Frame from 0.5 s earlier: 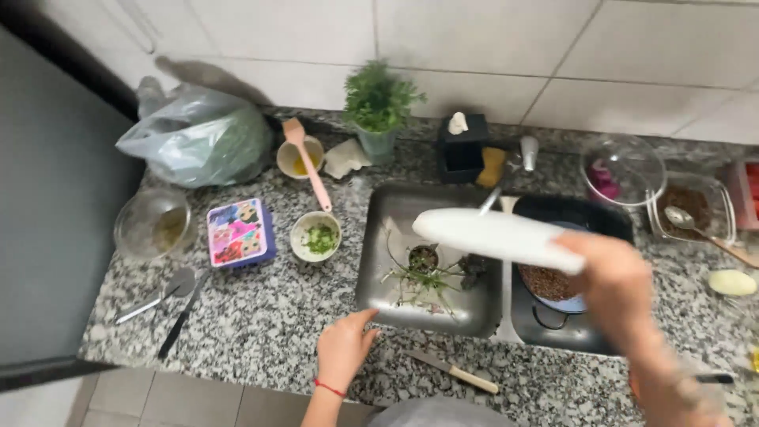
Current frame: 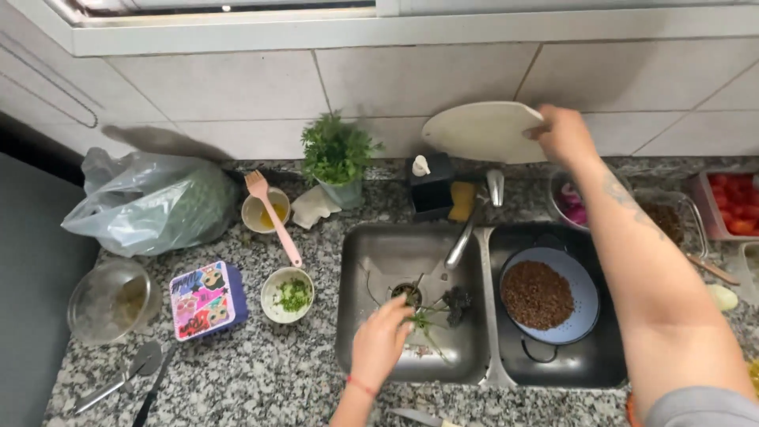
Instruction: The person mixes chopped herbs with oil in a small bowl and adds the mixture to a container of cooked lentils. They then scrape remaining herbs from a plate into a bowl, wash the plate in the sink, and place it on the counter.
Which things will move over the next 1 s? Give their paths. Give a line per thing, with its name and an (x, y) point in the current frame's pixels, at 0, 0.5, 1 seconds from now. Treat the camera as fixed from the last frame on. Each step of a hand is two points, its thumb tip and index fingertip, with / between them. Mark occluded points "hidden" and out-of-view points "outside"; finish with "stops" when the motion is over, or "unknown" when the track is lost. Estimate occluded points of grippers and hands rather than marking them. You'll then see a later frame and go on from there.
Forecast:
white plate: (486, 132) (461, 157) (458, 176)
left hand: (408, 325)/(413, 313) (413, 244)/(415, 223) (267, 361)/(262, 351)
right hand: (531, 136)/(533, 131) (504, 155)/(503, 134) (455, 360)/(442, 342)

